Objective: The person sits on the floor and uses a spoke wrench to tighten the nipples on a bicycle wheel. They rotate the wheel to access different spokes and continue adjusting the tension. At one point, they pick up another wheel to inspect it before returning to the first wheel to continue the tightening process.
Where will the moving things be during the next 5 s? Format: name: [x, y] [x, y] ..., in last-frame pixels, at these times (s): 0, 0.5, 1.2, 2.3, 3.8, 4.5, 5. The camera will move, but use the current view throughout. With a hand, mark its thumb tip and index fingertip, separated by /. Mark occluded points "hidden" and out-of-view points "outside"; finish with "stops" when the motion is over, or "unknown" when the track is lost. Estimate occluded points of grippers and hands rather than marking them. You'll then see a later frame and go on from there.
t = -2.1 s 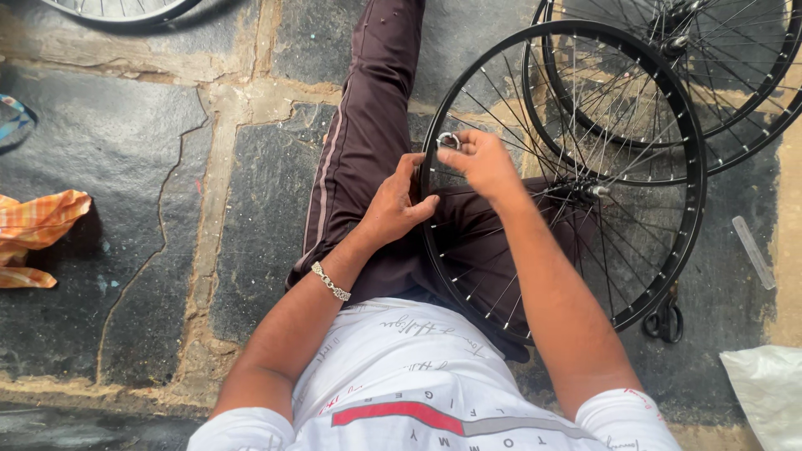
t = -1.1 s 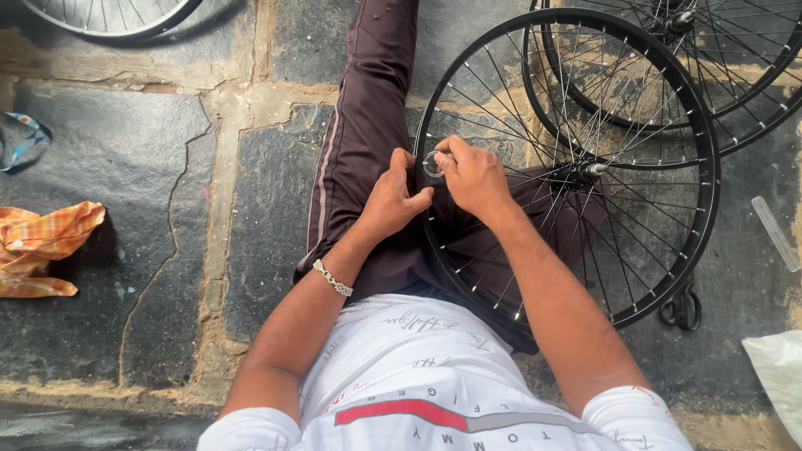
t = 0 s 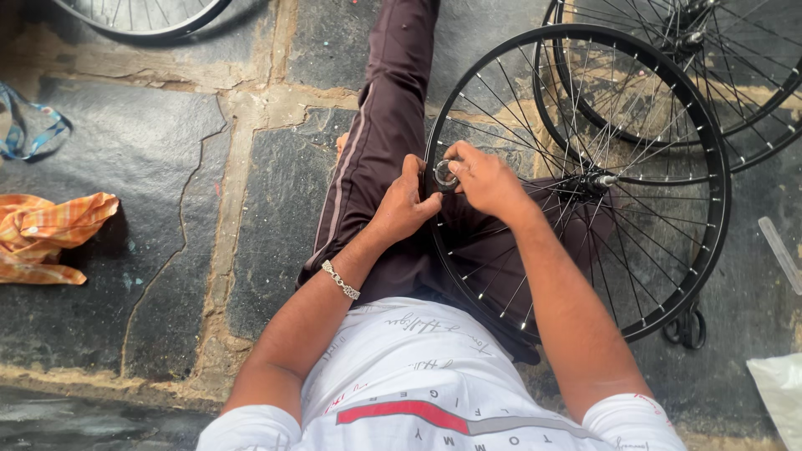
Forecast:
black bicycle wheel: [580, 184] [573, 186] [563, 183] [572, 199] stops
round silver spoke wrench: [445, 173] [447, 166] [462, 131] [443, 159] [450, 153] [447, 163] [441, 180]
left hand: [439, 196]/[421, 173] [437, 177]/[420, 155] [435, 173]/[424, 143] [435, 182]/[425, 152] [436, 197]/[426, 151] stops
right hand: [452, 166]/[450, 163] [444, 177]/[448, 158] [457, 138]/[470, 128] [448, 153]/[449, 147] [445, 162]/[455, 146] [448, 167]/[454, 159] [442, 170]/[444, 172]

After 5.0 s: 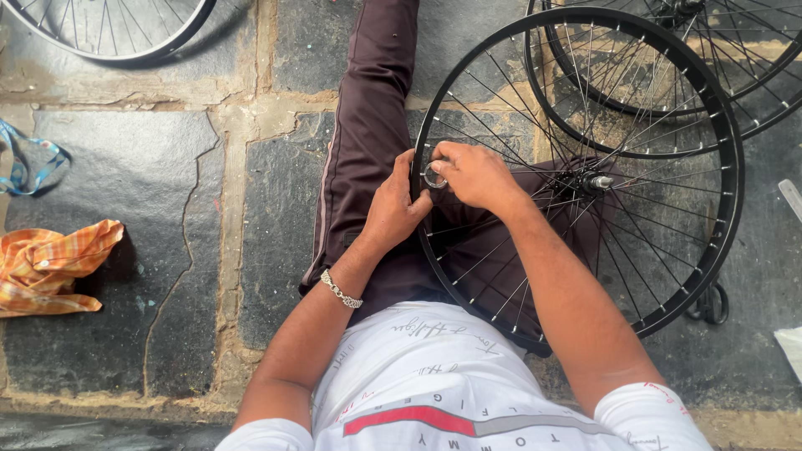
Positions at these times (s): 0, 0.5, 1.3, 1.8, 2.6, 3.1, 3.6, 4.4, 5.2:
black bicycle wheel: [578, 180] [580, 183] [579, 186] [582, 184] [566, 176] [551, 178] [555, 185] [547, 184] [723, 225]
round silver spoke wrench: [435, 175] [433, 179] [432, 178] [434, 176] [423, 178] [430, 173] [477, 180] hidden [683, 349]
left hand: [426, 193]/[416, 150] [424, 191]/[413, 148] [415, 173]/[422, 151] [423, 176]/[421, 159] [429, 184]/[413, 157] [427, 172]/[407, 134] [454, 210]/[452, 169] [462, 198]/[458, 167] [567, 184]/[599, 171]
right hand: [435, 165]/[438, 166] [437, 165]/[439, 181] [427, 185]/[430, 177] [429, 190]/[433, 176] [431, 212]/[437, 189] [428, 179]/[433, 171] [466, 181]/[478, 180] [655, 259]/[640, 270] [714, 355]/[690, 343]

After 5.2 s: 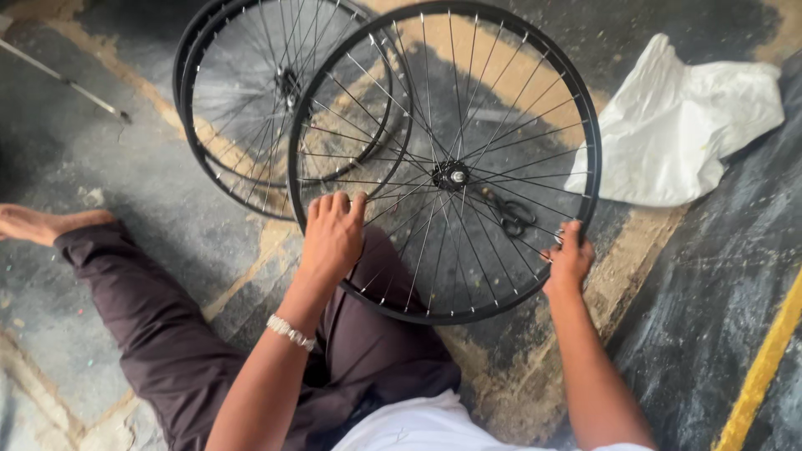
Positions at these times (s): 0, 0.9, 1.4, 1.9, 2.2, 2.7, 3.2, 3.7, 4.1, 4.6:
black bicycle wheel: [446, 168] [587, 87] [567, 175] [447, 179] stops
black bicycle wheel: outside outside outside outside outside outside outside outside [81, 373] [96, 385]
round silver spoke wrench: [560, 234] hidden hidden hidden [400, 181] hidden hidden hidden hidden [381, 162]
left hand: [351, 227]/[358, 202] [395, 261]/[395, 231] [397, 342]/[426, 323] [411, 333]/[446, 325] [391, 328]/[417, 319] outside outside outside [82, 408]/[37, 436] [133, 438]/outside
right hand: [576, 221]/[561, 225] [659, 159]/[664, 159] [603, 134]/[620, 128] unknown

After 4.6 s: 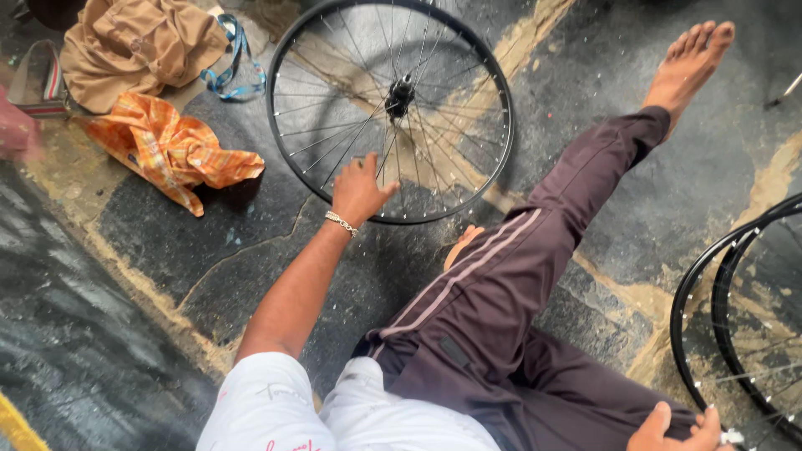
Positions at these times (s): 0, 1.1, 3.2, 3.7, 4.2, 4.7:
black bicycle wheel: [392, 106] [428, 102] [593, 276] [560, 234] [472, 211] [478, 213]
round silver spoke wrench: [731, 437] outside hidden [613, 395] [586, 383] [599, 387]
left hand: [382, 182]/[359, 152] [346, 159]/[338, 160] unknown
right hand: [658, 400]/[703, 407] outside [622, 419]/[608, 394] [600, 399]/[590, 386] [555, 381]/[567, 372] [556, 367]/[585, 365]

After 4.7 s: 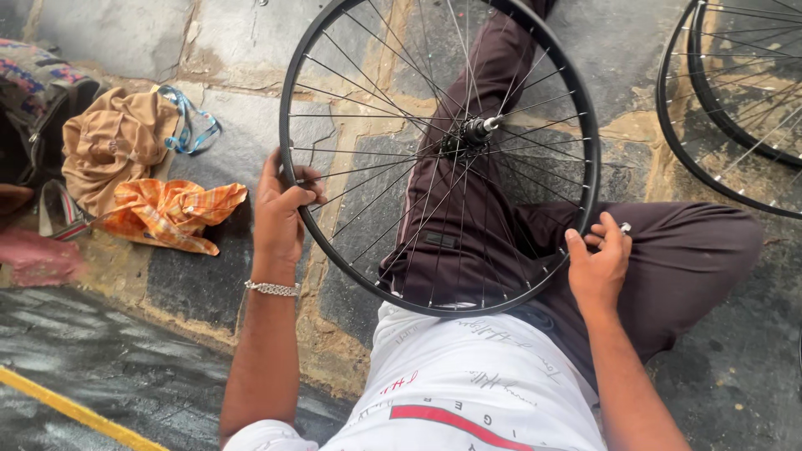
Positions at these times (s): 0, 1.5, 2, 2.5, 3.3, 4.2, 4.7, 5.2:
black bicycle wheel: [445, 144] [465, 142] [505, 129] [569, 180] [603, 168] [597, 169] [582, 169] [568, 162]
round silver spoke wrench: [625, 228] [624, 245] [666, 300] [576, 232] [529, 235] [522, 198] [506, 192] [472, 122]
left hand: [306, 194]/[289, 146] [301, 202]/[301, 198] [359, 161]/[353, 165] [452, 123]/[450, 125] [449, 144]/[465, 127] [451, 148]/[467, 125] [447, 142]/[461, 120] [451, 121]/[470, 107]
right hand: [569, 234]/[601, 215] [596, 243]/[612, 221] [642, 282]/[665, 276] [573, 245]/[585, 236] [526, 239]/[531, 229] [531, 203]/[529, 197] [520, 194]/[509, 187] [475, 128]/[477, 120]

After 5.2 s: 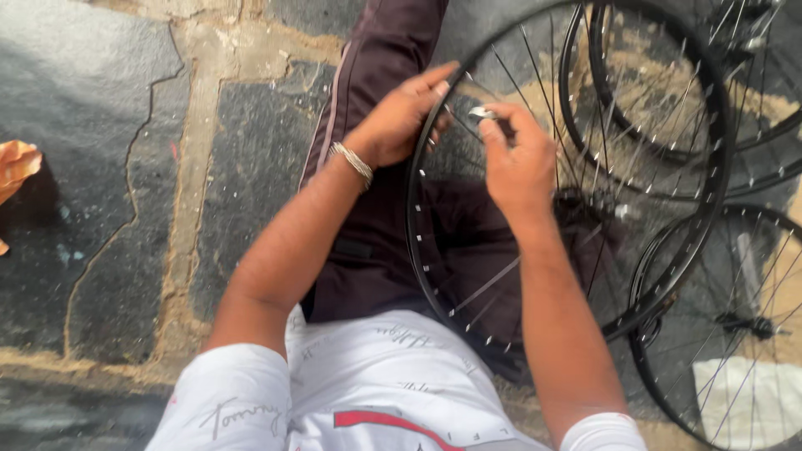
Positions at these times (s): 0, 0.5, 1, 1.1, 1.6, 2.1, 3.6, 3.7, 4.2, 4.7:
black bicycle wheel: [571, 182] [555, 166] [561, 169] [563, 171] [563, 173] [567, 171] [559, 170] [559, 171] stops
round silver spoke wrench: [482, 115] [443, 114] [448, 118] [447, 121] [450, 120] [450, 119] [447, 116] [449, 118] [454, 123] [450, 118]
right hand: [487, 126]/[488, 113] [449, 103]/[442, 102] [453, 107]/[441, 111] [451, 112]/[443, 115] [442, 128]/[463, 116] [441, 138]/[447, 108] [434, 130]/[456, 100] [438, 128]/[456, 104] [449, 137]/[451, 112] [457, 126]/[454, 124]

